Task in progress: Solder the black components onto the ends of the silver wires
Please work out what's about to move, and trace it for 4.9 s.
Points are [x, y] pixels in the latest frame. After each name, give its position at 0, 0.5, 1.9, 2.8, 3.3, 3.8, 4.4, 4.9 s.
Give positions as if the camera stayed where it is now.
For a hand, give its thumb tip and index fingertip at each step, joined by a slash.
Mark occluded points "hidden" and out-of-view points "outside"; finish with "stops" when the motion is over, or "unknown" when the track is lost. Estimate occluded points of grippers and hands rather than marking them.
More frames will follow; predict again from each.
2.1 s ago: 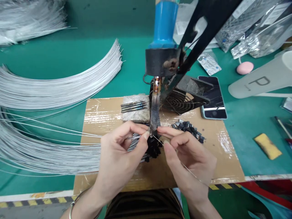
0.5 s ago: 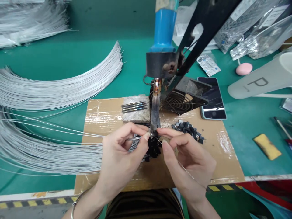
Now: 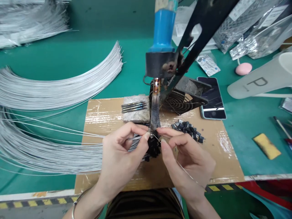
right hand: [163, 143]/[166, 152] [162, 144]/[165, 152] [160, 145]/[163, 151] stops

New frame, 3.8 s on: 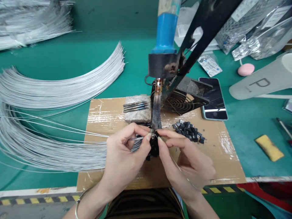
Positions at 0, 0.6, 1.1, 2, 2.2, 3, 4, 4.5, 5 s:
thin solder wire: [176, 165] [176, 165] [176, 166] [227, 155] [227, 155] [198, 174] [183, 172] [178, 156] [179, 167]
pair of silver wires: hidden hidden hidden hidden hidden [36, 129] [70, 137] [69, 137] [72, 136]
left hand: [149, 135]/[151, 139] [149, 136]/[151, 140] [148, 137]/[151, 142] [103, 95]/[101, 92] [103, 89]/[104, 90] [98, 148]/[92, 157] [152, 168]/[155, 168] [147, 150]/[145, 159] [148, 150]/[146, 157]
right hand: [161, 143]/[162, 147] [160, 143]/[162, 147] [160, 144]/[163, 149] [238, 140]/[203, 133] [238, 141]/[204, 135] [202, 152]/[188, 157] [160, 164]/[163, 174] [173, 146]/[164, 152] [156, 153]/[150, 152]

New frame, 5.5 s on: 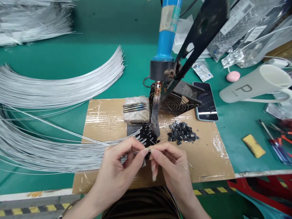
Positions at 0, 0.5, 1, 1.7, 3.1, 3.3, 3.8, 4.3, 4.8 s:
thin solder wire: [176, 159] [176, 158] [177, 156] [177, 156] [179, 157] [178, 158] [178, 154] [189, 160] [186, 163]
small black component: hidden hidden hidden hidden hidden hidden hidden [171, 136] [165, 141]
left hand: [147, 150]/[146, 159] [146, 150]/[145, 160] [145, 150]/[144, 159] [145, 150]/[147, 156] [145, 152]/[147, 159] [145, 151]/[146, 158] [145, 150]/[147, 153] [143, 147]/[144, 150] [142, 146]/[144, 150]
right hand: [153, 152]/[149, 152] [154, 152]/[152, 155] [154, 151]/[152, 157] [153, 147]/[150, 152] [154, 153]/[153, 158] [155, 151]/[152, 154] [156, 149]/[150, 150] [170, 135]/[170, 133] [168, 143]/[168, 143]

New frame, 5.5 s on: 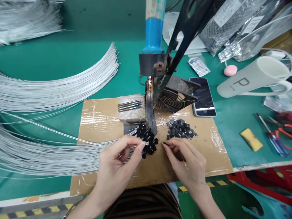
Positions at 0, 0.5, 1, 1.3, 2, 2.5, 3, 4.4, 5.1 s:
thin solder wire: [185, 163] [186, 152] [184, 155] [180, 156] [178, 156] [175, 152] [171, 152] [173, 155] [173, 156]
pair of silver wires: [71, 137] [71, 137] [71, 135] [72, 133] [73, 133] [73, 131] [74, 126] [72, 123] [70, 122]
small black component: [164, 144] [165, 139] [156, 142] [150, 147] [149, 147] [148, 141] [147, 134] [147, 130] [147, 130]
left hand: [139, 144]/[141, 148] [137, 143]/[138, 146] [141, 147]/[142, 151] [143, 149]/[145, 154] [142, 149]/[145, 154] [143, 142]/[144, 147] [142, 136]/[143, 140] [143, 131]/[145, 134] [142, 131]/[145, 134]
right hand: [168, 144]/[167, 144] [166, 140]/[167, 137] [158, 142]/[158, 144] [153, 144]/[153, 146] [152, 144]/[152, 147] [174, 144]/[168, 137] [170, 142]/[165, 152] [157, 137]/[163, 147] [157, 138]/[161, 147]

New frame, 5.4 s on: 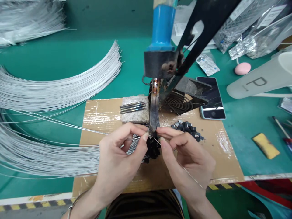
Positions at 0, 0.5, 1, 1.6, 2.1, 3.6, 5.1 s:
right hand: [161, 142]/[166, 154] [160, 143]/[165, 154] [161, 142]/[165, 153] [160, 144]/[163, 152] [188, 136]/[174, 140] [167, 147]/[170, 158] [165, 147]/[168, 157]

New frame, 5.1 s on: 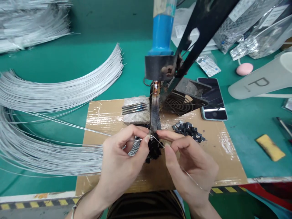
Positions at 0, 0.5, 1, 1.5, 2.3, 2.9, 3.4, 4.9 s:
thin solder wire: [181, 166] [181, 167] [181, 168] [181, 168] [181, 168] [181, 168] [194, 167] [234, 155]
pair of silver wires: [72, 125] [71, 126] [70, 126] [71, 125] [70, 125] [70, 125] [67, 136] hidden
small black component: [152, 137] [152, 138] [152, 138] [152, 138] [152, 139] [152, 139] [142, 137] hidden
left hand: [145, 137]/[148, 141] [146, 138]/[149, 142] [146, 138]/[149, 142] [146, 138]/[150, 142] [145, 139]/[149, 143] [146, 138]/[150, 143] [135, 150]/[141, 149] [89, 91]/[85, 90]
right hand: [166, 147]/[169, 157] [166, 147]/[169, 158] [165, 148]/[168, 157] [165, 147]/[168, 157] [163, 147]/[166, 156] [164, 146]/[166, 154] [210, 139]/[204, 143] [243, 142]/[217, 140]

